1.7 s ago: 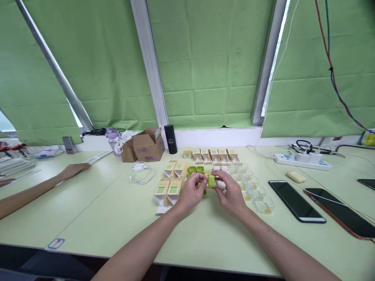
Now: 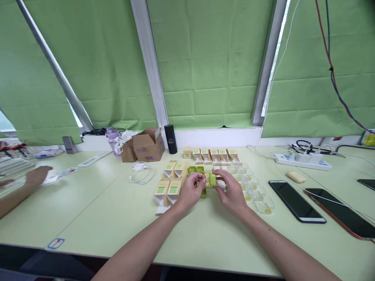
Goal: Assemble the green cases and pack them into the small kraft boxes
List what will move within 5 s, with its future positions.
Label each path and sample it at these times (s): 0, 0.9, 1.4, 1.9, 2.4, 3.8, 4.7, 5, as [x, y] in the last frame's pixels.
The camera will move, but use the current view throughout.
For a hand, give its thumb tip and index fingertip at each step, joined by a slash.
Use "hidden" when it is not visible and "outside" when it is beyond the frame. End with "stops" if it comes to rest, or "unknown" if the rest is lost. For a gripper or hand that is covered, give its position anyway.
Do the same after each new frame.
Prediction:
left hand: [207, 178]/[205, 181] [204, 176]/[204, 178] [210, 185]/[209, 171] [208, 185]/[209, 172] [208, 185]/[209, 173] [209, 184]/[209, 172] [206, 178]/[205, 175] [203, 175]/[203, 176]
right hand: [217, 184]/[212, 174] [218, 184]/[214, 172] [217, 185]/[210, 172] [215, 185]/[210, 179] [215, 185]/[208, 180] [216, 186]/[207, 178] [217, 181]/[213, 172] [214, 185]/[212, 173]

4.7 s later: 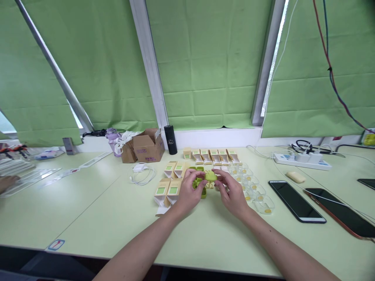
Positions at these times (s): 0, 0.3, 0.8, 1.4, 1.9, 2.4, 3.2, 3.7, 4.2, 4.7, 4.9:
green plastic case cap: [210, 177] [209, 179] [210, 179] [212, 179] [211, 181] [199, 166] [203, 172] [202, 172] [204, 174] stops
small pale yellow ring clip: [209, 183] [208, 185] [209, 177] [209, 173] [205, 180] hidden hidden hidden hidden hidden hidden
white rounded insert block: hidden hidden hidden hidden hidden hidden [228, 192] [220, 173] [218, 175] [221, 177] [219, 179]
left hand: [206, 179]/[205, 176] [203, 176]/[203, 177] [203, 176]/[204, 183] [209, 182]/[204, 178] [215, 188]/[211, 174] [203, 172]/[197, 161] [207, 179]/[201, 167] [203, 174]/[202, 166] [203, 176]/[205, 169] stops
right hand: [217, 181]/[213, 173] [214, 185]/[212, 173] [212, 184]/[212, 173] [218, 179]/[211, 173] [218, 175]/[212, 173] [226, 178]/[223, 179] [232, 193]/[229, 190] [223, 172]/[219, 171] [221, 175]/[219, 172] [216, 182]/[221, 173] [214, 184]/[219, 176]

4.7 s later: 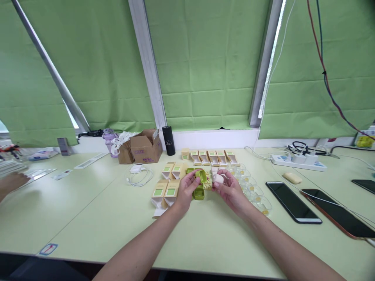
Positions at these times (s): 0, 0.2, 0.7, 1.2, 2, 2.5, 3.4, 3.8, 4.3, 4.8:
green plastic case cap: [202, 176] [201, 176] [200, 175] [202, 176] [206, 180] [208, 181] [209, 181] [208, 181] [205, 176] [205, 177]
white rounded insert block: [219, 179] [217, 180] [215, 178] [216, 175] [213, 180] [213, 182] [214, 181] [214, 182] [210, 179] [209, 182]
left hand: [201, 178]/[203, 170] [201, 178]/[203, 170] [201, 176]/[202, 170] [203, 178]/[203, 170] [210, 183]/[207, 174] [212, 185]/[208, 177] [214, 187]/[208, 175] [210, 187]/[208, 174] [206, 184]/[205, 170] [207, 181]/[207, 170]
right hand: [214, 184]/[219, 175] [212, 186]/[217, 177] [214, 185]/[216, 174] [219, 175]/[216, 173] [212, 179]/[211, 181] [211, 179]/[211, 184] [212, 179]/[208, 176] [213, 178]/[211, 177] [211, 184]/[211, 178] [210, 188]/[208, 176]

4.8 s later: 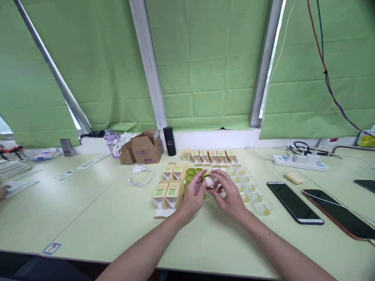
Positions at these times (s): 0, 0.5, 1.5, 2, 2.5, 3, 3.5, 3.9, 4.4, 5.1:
small pale yellow ring clip: hidden hidden hidden hidden hidden hidden [209, 182] [210, 185] [211, 179] [209, 174]
white rounded insert block: [210, 182] [212, 184] [211, 184] [210, 184] [211, 184] [210, 181] [216, 172] [218, 176] [218, 180] hidden
left hand: [207, 181]/[207, 171] [211, 182]/[209, 174] [215, 185]/[212, 173] [214, 184]/[212, 173] [214, 184]/[212, 173] [214, 186]/[210, 171] [208, 183]/[206, 170] [206, 184]/[209, 169] [207, 184]/[208, 170] [211, 181]/[209, 174]
right hand: [211, 188]/[208, 176] [213, 187]/[206, 177] [215, 189]/[208, 178] [215, 188]/[207, 178] [215, 188]/[207, 178] [215, 186]/[211, 174] [216, 178]/[218, 170] [218, 175]/[216, 172] [219, 175]/[214, 173] [213, 182]/[214, 177]

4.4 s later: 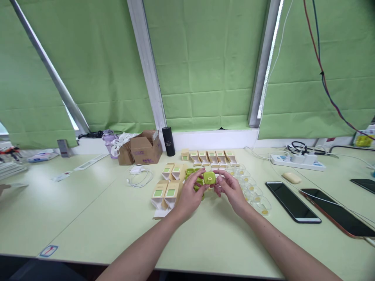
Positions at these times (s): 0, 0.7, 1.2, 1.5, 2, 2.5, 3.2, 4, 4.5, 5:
green plastic case cap: [209, 178] [209, 178] [212, 181] [209, 184] [201, 176] [197, 173] [197, 173] [193, 170] stops
white rounded insert block: [217, 180] hidden hidden hidden [207, 176] [203, 172] [202, 172] [198, 168] stops
clear plastic cover with yellow dot: [262, 206] [262, 206] [262, 206] [262, 206] [262, 206] [259, 195] [228, 207] [215, 175] [211, 173] [210, 175]
left hand: [206, 185]/[207, 170] [210, 181]/[208, 174] [210, 189]/[207, 170] [209, 193]/[211, 174] [209, 184]/[203, 170] [204, 179]/[199, 166] [204, 179]/[199, 167] [199, 173]/[194, 165] stops
right hand: [217, 176]/[213, 173] [211, 183]/[213, 178] [215, 179]/[213, 177] [212, 183]/[211, 180] [221, 174]/[217, 174] [254, 192]/[250, 188] [241, 213]/[232, 215] [218, 176]/[218, 170] [218, 167]/[213, 173] [215, 173]/[213, 169]

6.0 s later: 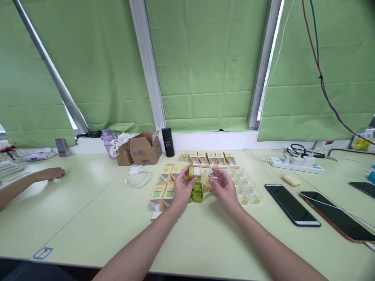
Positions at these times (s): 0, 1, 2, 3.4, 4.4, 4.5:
green plastic case cap: [191, 172] [200, 176] [202, 178] stops
white rounded insert block: [197, 171] [204, 177] [206, 181] [205, 184] [206, 179] [206, 179]
left hand: [200, 177]/[192, 165] [203, 182]/[202, 167] [204, 184]/[205, 172] [201, 180]/[198, 166] [205, 185]/[202, 173] [205, 186]/[202, 173]

